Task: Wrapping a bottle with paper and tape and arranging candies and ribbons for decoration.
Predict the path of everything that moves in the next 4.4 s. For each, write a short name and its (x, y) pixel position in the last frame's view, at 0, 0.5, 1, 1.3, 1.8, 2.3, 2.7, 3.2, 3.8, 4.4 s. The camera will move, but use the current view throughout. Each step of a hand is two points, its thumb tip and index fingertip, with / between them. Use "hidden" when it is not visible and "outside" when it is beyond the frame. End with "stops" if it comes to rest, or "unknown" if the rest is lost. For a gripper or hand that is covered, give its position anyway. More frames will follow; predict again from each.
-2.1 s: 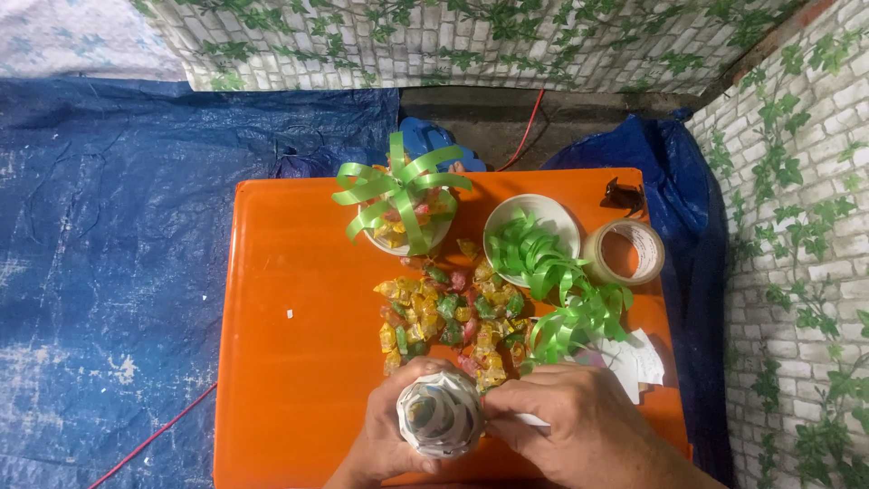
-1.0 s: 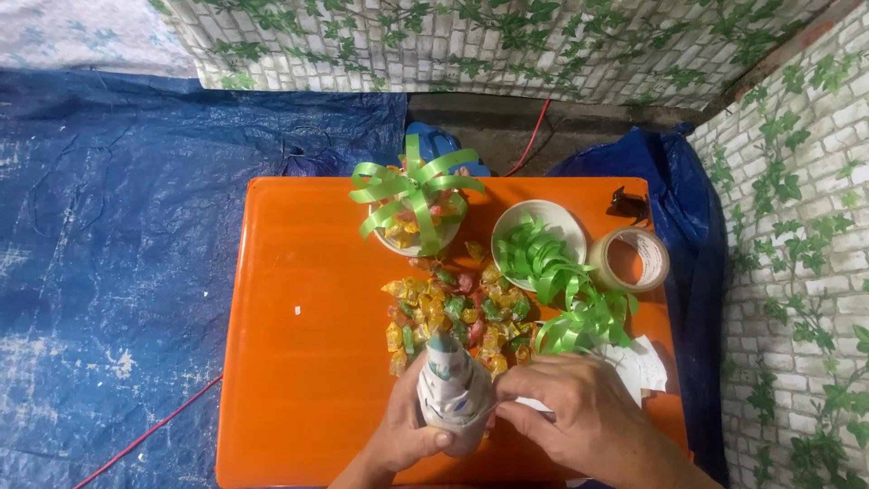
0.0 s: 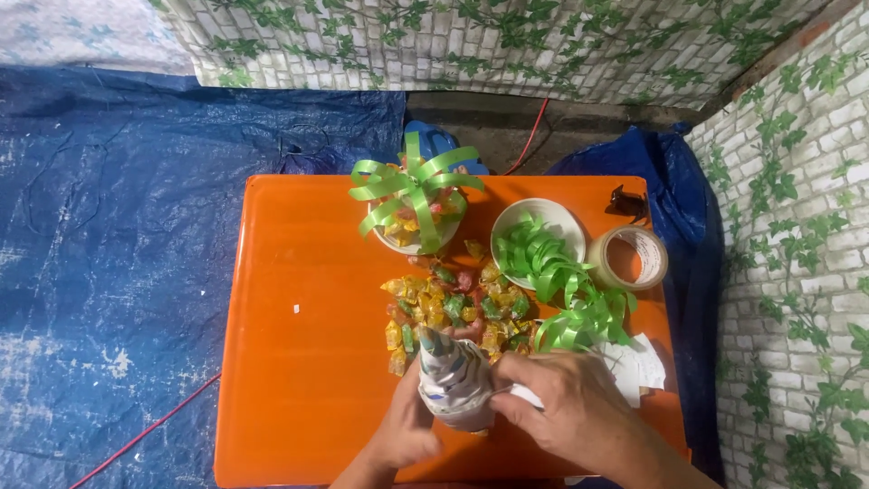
paper-wrapped bottle: (454, 383) (442, 390) (447, 405) (443, 413) (447, 381) (454, 385) (452, 407) (438, 390) (448, 389) (448, 386)
white tape roll: (525, 397) (527, 405) (533, 403) (520, 399) (531, 391) (535, 398) (520, 387) (512, 383) (517, 385) (522, 375)
left hand: (441, 442)/(460, 334) (460, 440)/(443, 353) (448, 463)/(469, 383) (440, 456)/(463, 365) (429, 420)/(458, 344) (448, 433)/(471, 350) (443, 464)/(466, 362) (413, 415)/(456, 341) (414, 397)/(456, 347) (444, 429)/(456, 337)
right hand: (492, 405)/(504, 389) (484, 418)/(502, 396) (489, 414)/(488, 410) (490, 423)/(510, 397) (494, 395)/(503, 396) (495, 404)/(501, 410) (486, 398)/(491, 400) (495, 410)/(524, 420) (482, 393)/(498, 419) (486, 414)/(508, 421)

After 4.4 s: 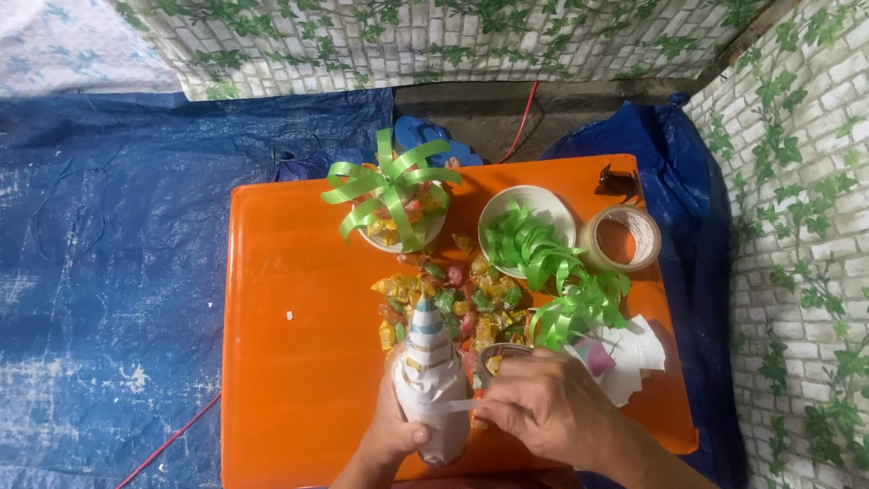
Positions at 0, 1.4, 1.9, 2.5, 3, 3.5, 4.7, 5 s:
paper-wrapped bottle: (432, 384) (438, 376) (439, 384) (440, 393) (441, 373) (436, 382) (435, 364) (438, 370)
white tape roll: (508, 368) (518, 376) (515, 373) (514, 380) (514, 385) stops
left hand: (426, 429)/(441, 334) (444, 426)/(450, 329) unknown
right hand: (472, 410)/(497, 415) (477, 386)/(508, 404) (476, 394)/(484, 402) (473, 409)/(465, 405) (471, 404)/(477, 403) (483, 391)/(491, 410) (479, 390)/(505, 411) (483, 389)/(516, 407)

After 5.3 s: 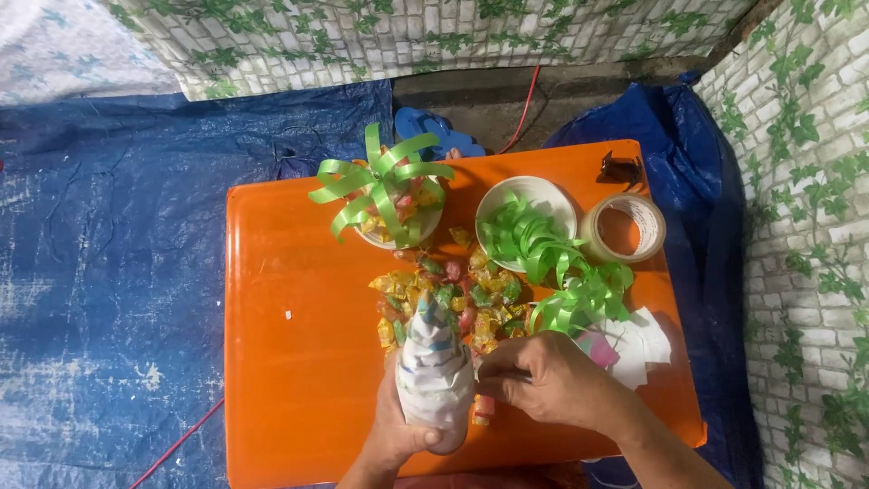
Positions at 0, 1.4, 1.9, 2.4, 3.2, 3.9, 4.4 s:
paper-wrapped bottle: (434, 376) hidden hidden (429, 392) (438, 356) (435, 365) (439, 370)
white tape roll: (513, 378) (523, 397) (521, 387) (500, 389) (504, 397) (511, 401) (505, 405)
right hand: (474, 389)/(476, 391) (489, 409)/(512, 404) (483, 399)/(502, 390) (466, 396)/(479, 398) (475, 399)/(470, 387) (477, 399)/(483, 406) (474, 400)/(487, 380)

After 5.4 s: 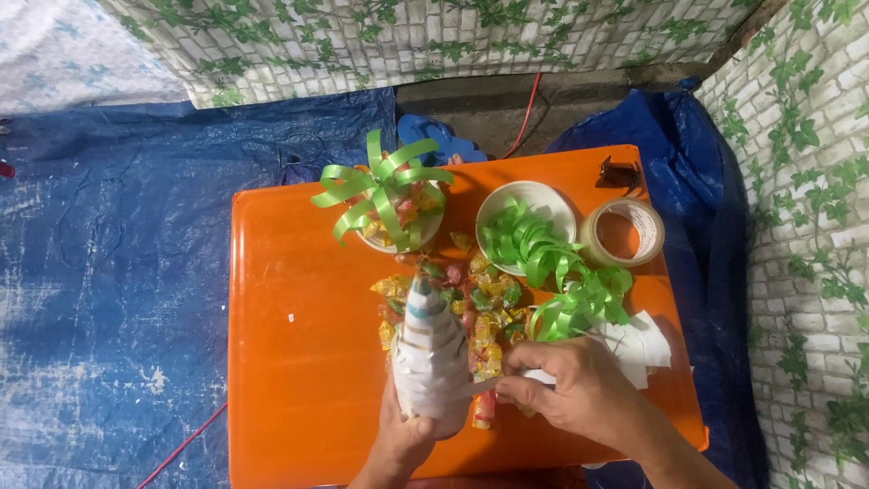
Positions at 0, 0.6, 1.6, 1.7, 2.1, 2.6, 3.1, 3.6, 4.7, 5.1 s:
paper-wrapped bottle: (430, 361) (442, 370) (417, 359) (419, 358) (420, 355) (422, 375) (427, 382) (429, 383) (436, 362) (441, 357)
white tape roll: (534, 384) (513, 385) (514, 399) (515, 416) (514, 403) (514, 385) (510, 384) (505, 382) stops
left hand: (430, 417)/(425, 330) (428, 394)/(468, 335) (449, 410)/(415, 343) (451, 406)/(415, 346) (449, 403)/(412, 347) (454, 424)/(424, 355) (446, 437)/(434, 359) (431, 442)/(441, 356) (441, 423)/(425, 336) (423, 410)/(453, 346)
right hand: (491, 386)/(506, 390) (477, 391)/(481, 396) (473, 402)/(486, 387) (476, 410)/(485, 407) (483, 419)/(487, 420) (483, 394)/(488, 390) (470, 405)/(465, 394) (484, 396)/(490, 366) (472, 384)/(475, 389) (471, 390)/(473, 385)

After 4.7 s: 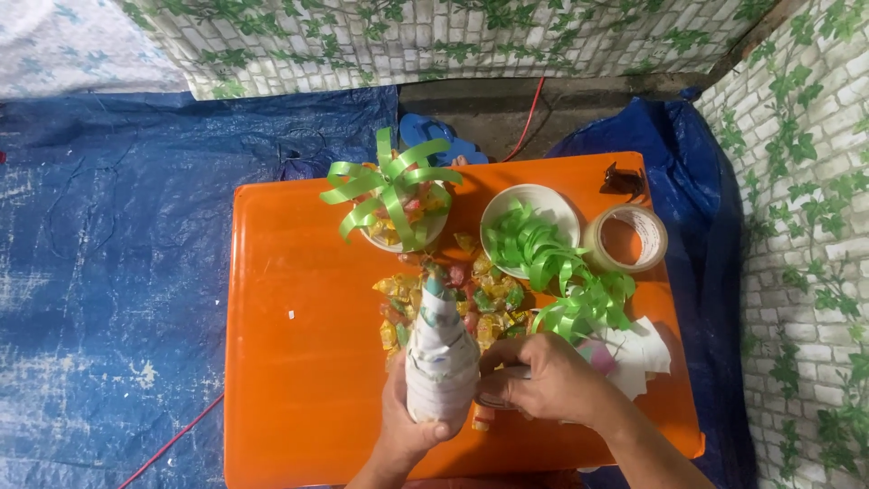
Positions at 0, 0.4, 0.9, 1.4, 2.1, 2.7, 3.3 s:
paper-wrapped bottle: (440, 361) (445, 357) (442, 355) (457, 371) (443, 351) (446, 360) (428, 337)
white tape roll: (505, 388) (506, 387) (509, 395) (522, 428) (529, 396) (511, 393) (519, 392)
left hand: (446, 424)/(428, 336) (428, 410)/(456, 346) (426, 401)/(438, 333) (427, 402)/(451, 344) (438, 414)/(429, 343) (423, 405)/(445, 343) (443, 402)/(431, 328)
right hand: (475, 385)/(479, 390) (475, 390)/(476, 385) (473, 393)/(475, 379) (482, 405)/(516, 385) (495, 395)/(500, 396) (474, 398)/(478, 402) (478, 391)/(474, 386)

